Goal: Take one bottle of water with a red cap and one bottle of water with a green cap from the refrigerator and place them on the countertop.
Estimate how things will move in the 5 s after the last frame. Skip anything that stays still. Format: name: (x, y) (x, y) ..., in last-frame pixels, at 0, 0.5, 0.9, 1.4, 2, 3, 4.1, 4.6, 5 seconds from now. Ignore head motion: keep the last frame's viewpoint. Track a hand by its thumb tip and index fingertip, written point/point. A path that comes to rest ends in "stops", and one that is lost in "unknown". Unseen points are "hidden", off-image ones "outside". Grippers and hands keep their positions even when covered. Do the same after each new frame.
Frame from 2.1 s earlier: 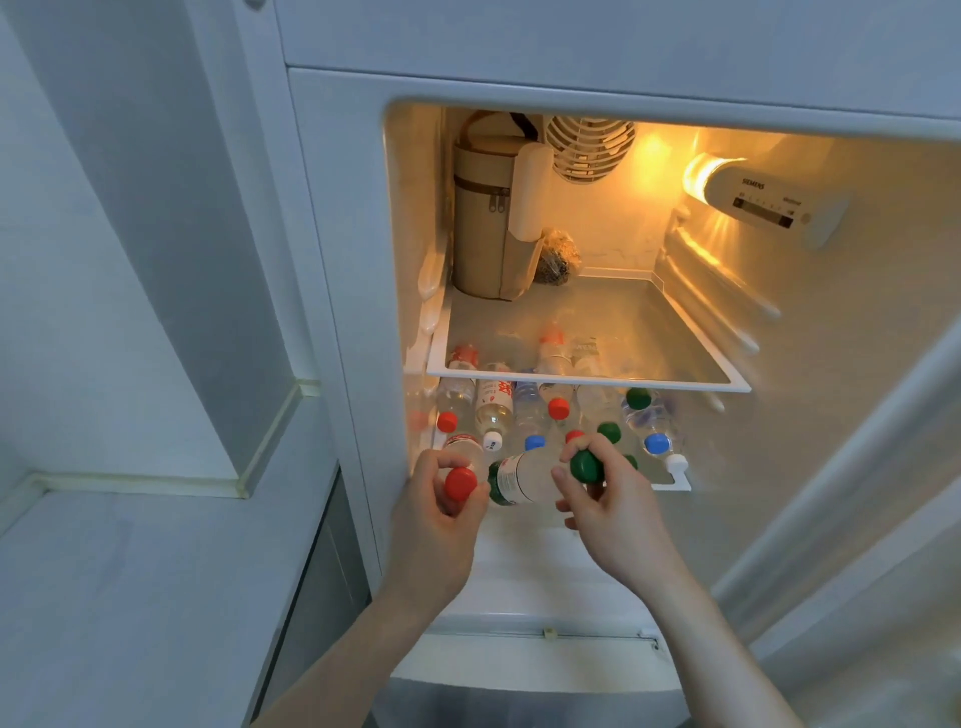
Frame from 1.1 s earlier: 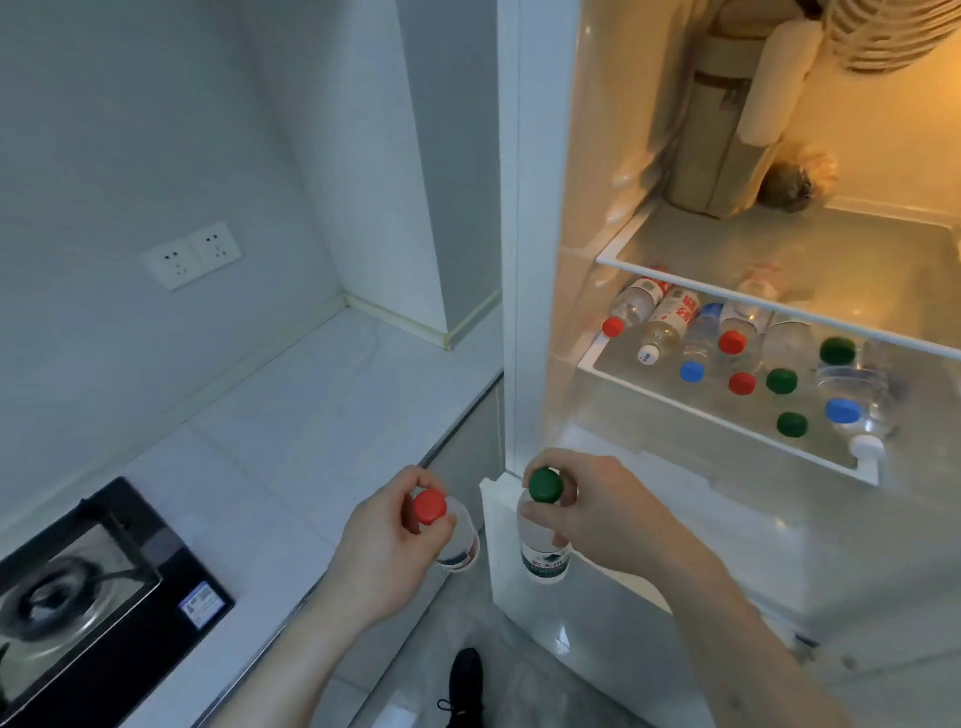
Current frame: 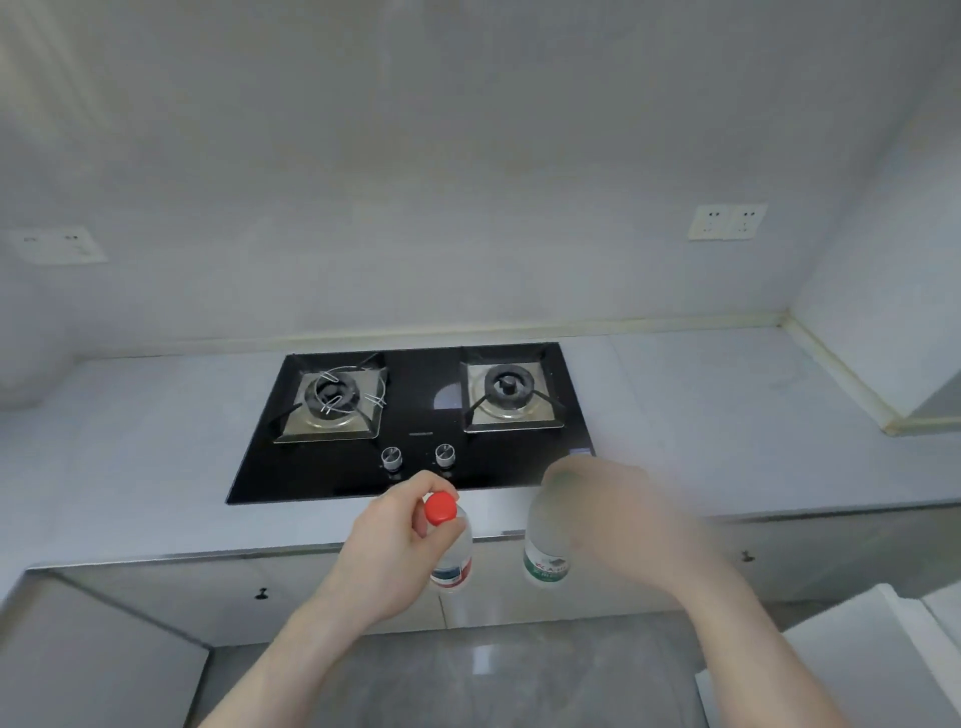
red-capped water bottle: (449, 551) (190, 595) (44, 646) outside outside outside outside outside outside
green-capped water bottle with green label: (547, 543) (271, 547) (140, 556) (39, 495) outside outside outside outside outside
left hand: (459, 518)/(453, 508) (158, 555)/(149, 550) outside outside outside outside outside outside outside
right hand: (545, 505)/(547, 491) (239, 516)/(237, 502) (77, 531)/(69, 517) outside outside outside outside outside outside

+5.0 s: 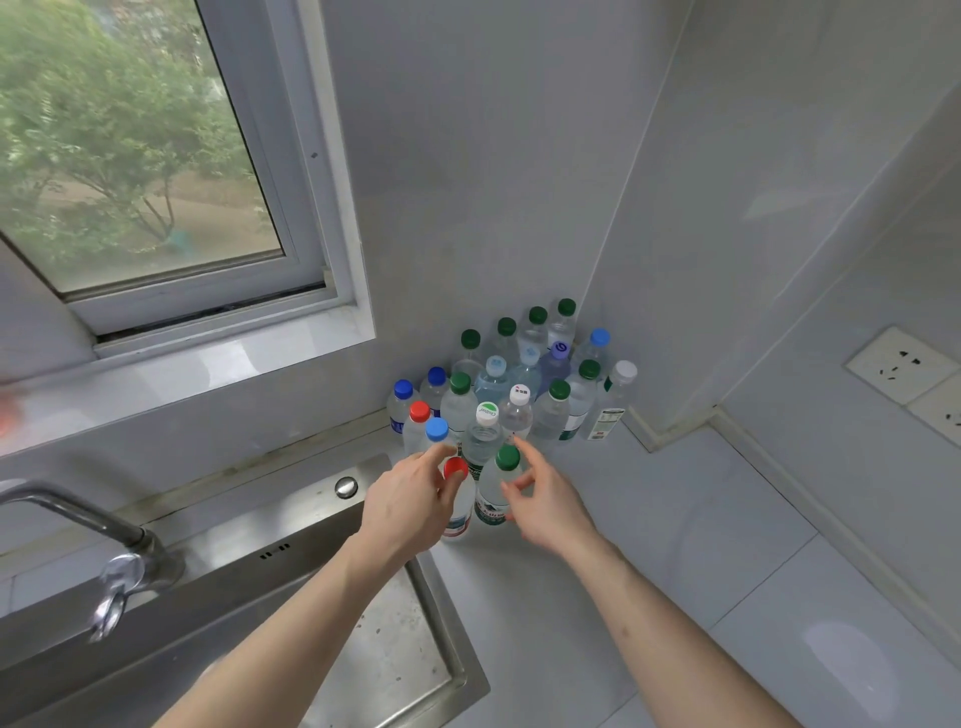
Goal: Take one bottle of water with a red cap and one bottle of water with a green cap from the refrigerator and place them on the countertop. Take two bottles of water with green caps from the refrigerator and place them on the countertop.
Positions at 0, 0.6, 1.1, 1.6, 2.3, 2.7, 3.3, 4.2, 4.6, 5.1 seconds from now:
left hand: (463, 459)/(457, 445) (485, 542)/(479, 492) outside unknown
right hand: (503, 479)/(512, 430) (595, 589)/(603, 527) outside unknown

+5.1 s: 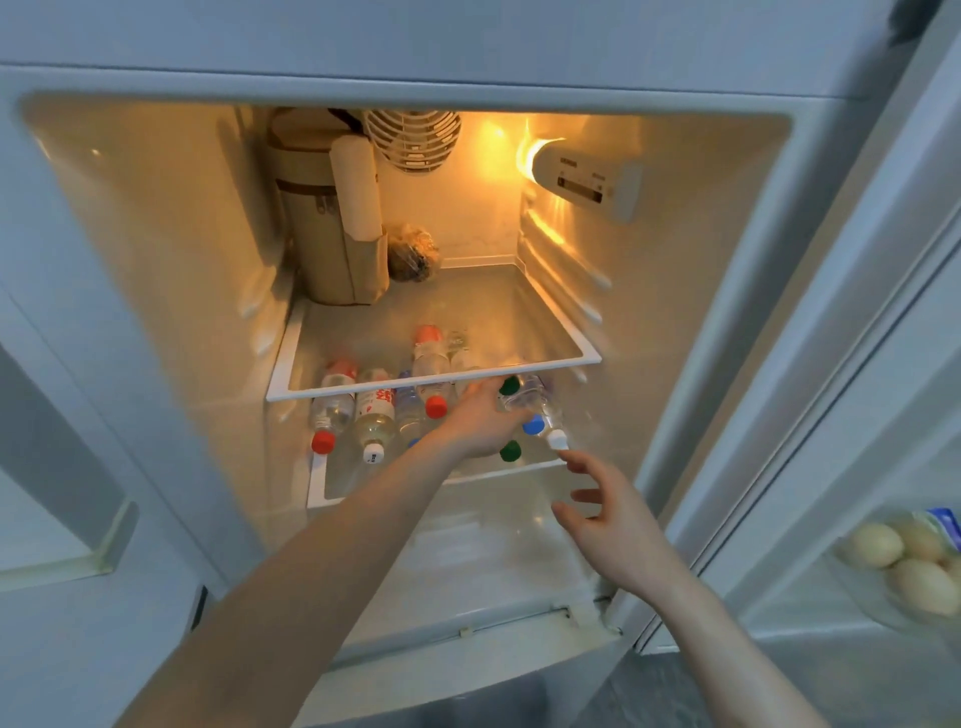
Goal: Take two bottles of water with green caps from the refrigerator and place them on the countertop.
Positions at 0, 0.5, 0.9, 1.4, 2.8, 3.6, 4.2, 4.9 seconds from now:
green-capped clear bottle without label: (503, 371) (498, 381) (470, 414) (370, 514) (378, 657) outside hidden hidden
green-capped water bottle with green label: (467, 365) (467, 365) (467, 365) (467, 365) (467, 606) outside hidden hidden
left hand: (534, 404)/(513, 376) (510, 407)/(503, 388) (449, 447)/(448, 433) (394, 483)/(379, 496) (386, 592)/(371, 602) outside unknown
right hand: (557, 500)/(562, 447) (547, 468)/(547, 427) (522, 458)/(519, 423) (492, 458)/(479, 421) (462, 564)/(467, 560) outside unknown

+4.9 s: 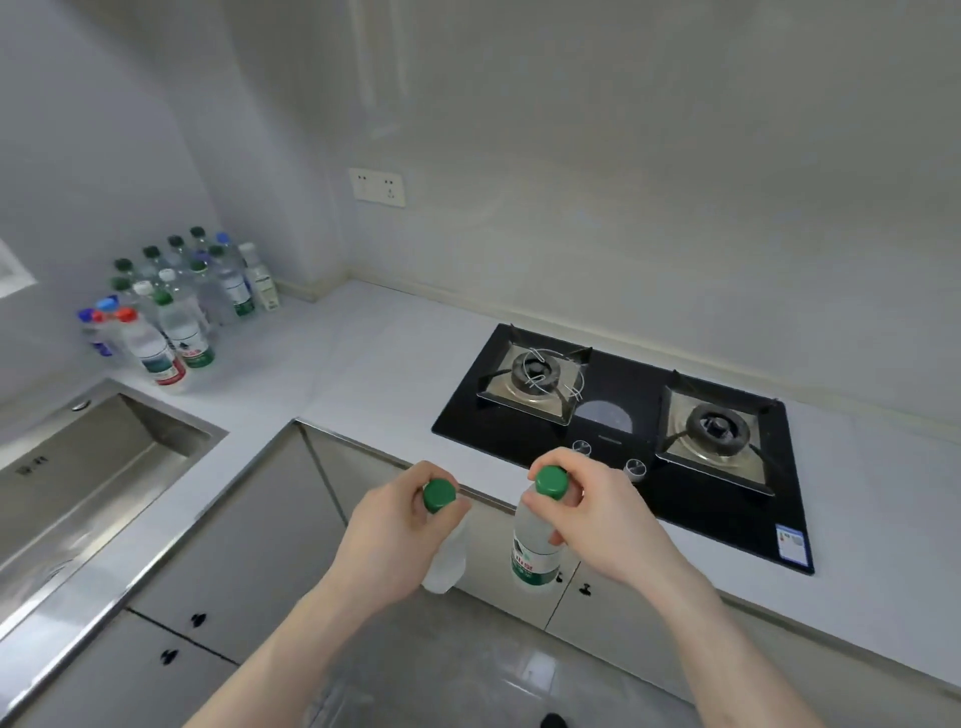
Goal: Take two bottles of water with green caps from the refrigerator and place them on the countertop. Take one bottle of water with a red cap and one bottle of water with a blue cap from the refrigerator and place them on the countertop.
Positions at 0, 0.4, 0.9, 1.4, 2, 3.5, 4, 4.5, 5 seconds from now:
green-capped clear bottle without label: (443, 549) (358, 480) (339, 365) (305, 328) (241, 301) (187, 289) stops
green-capped water bottle with green label: (538, 537) (432, 448) (397, 333) (364, 292) (290, 272) (223, 284) (211, 289) (202, 271) (202, 271)
left hand: (463, 501)/(452, 500) (368, 433)/(364, 432) (337, 333)/(330, 335) (303, 297)/(297, 299) (245, 275)/(237, 278) (184, 282)/(179, 269) (176, 288)/(175, 268) (170, 294)/(171, 265) (223, 283)/(228, 259)
right hand: (526, 491)/(532, 481) (416, 419)/(422, 409) (376, 323)/(381, 316) (349, 283)/(352, 277) (287, 268)/(290, 263) (222, 275)/(223, 272) (210, 274)/(209, 274) (215, 268)/(208, 245) (279, 267)/(281, 238)

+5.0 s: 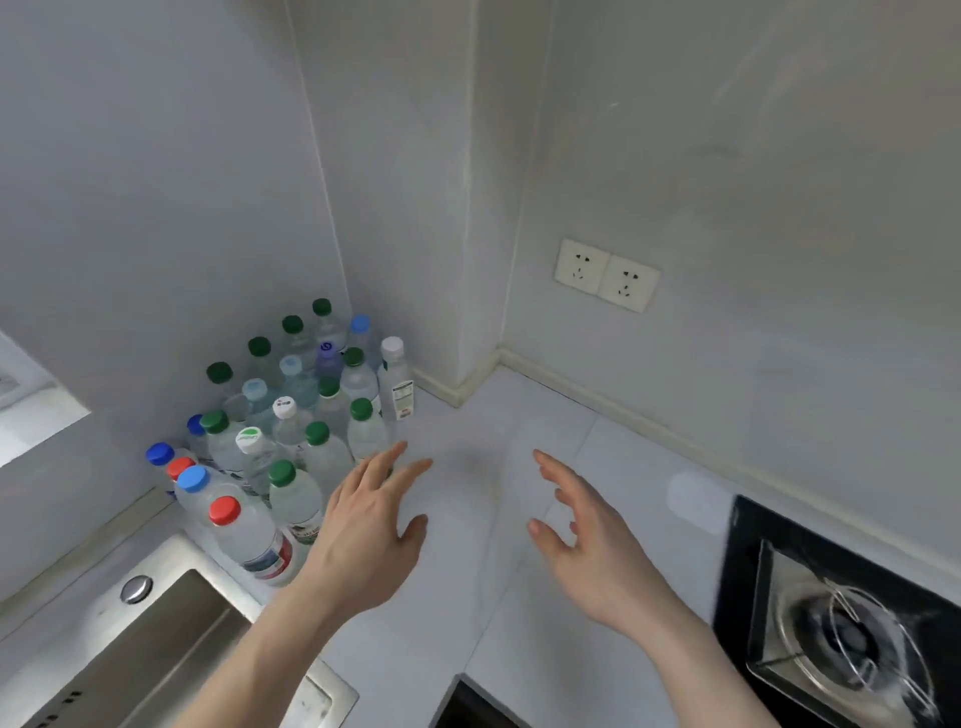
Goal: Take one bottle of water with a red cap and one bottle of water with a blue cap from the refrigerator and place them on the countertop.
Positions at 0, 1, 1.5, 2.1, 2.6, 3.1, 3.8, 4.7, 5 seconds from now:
left hand: (420, 512)/(426, 453) outside unknown

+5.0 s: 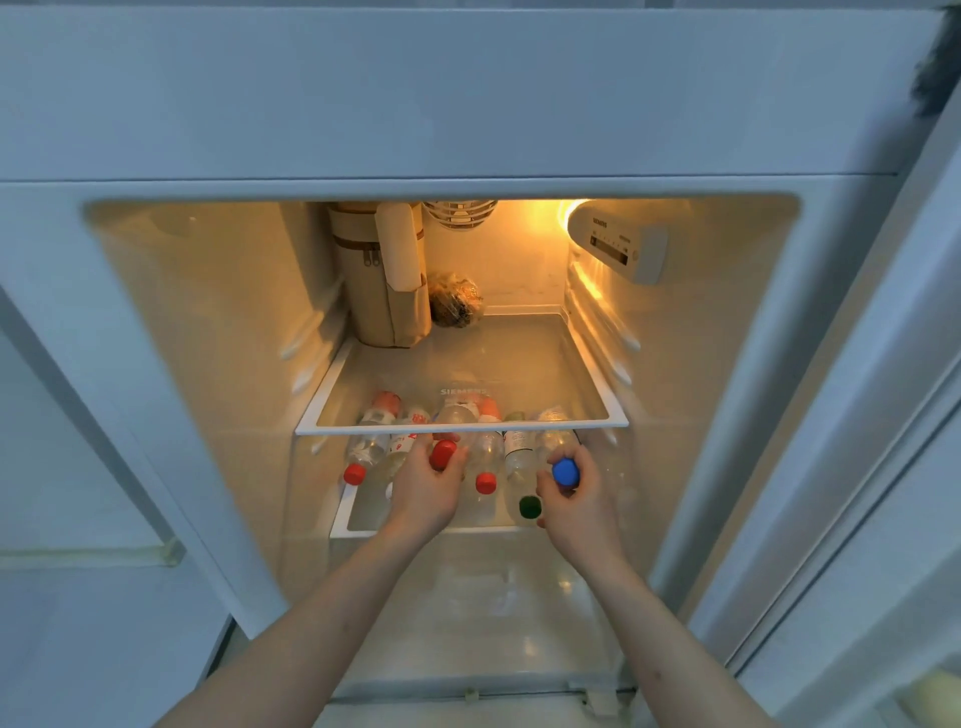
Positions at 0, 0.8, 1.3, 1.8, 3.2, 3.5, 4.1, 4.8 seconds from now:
red-capped water bottle: (453, 423) (415, 616) outside hidden hidden hidden hidden hidden
blue-capped water bottle: (559, 444) (532, 558) outside outside hidden hidden hidden hidden
left hand: (468, 440)/(456, 439) (399, 586)/(401, 582) outside unknown
right hand: (543, 470)/(548, 463) (547, 551)/(544, 545) outside outside unknown

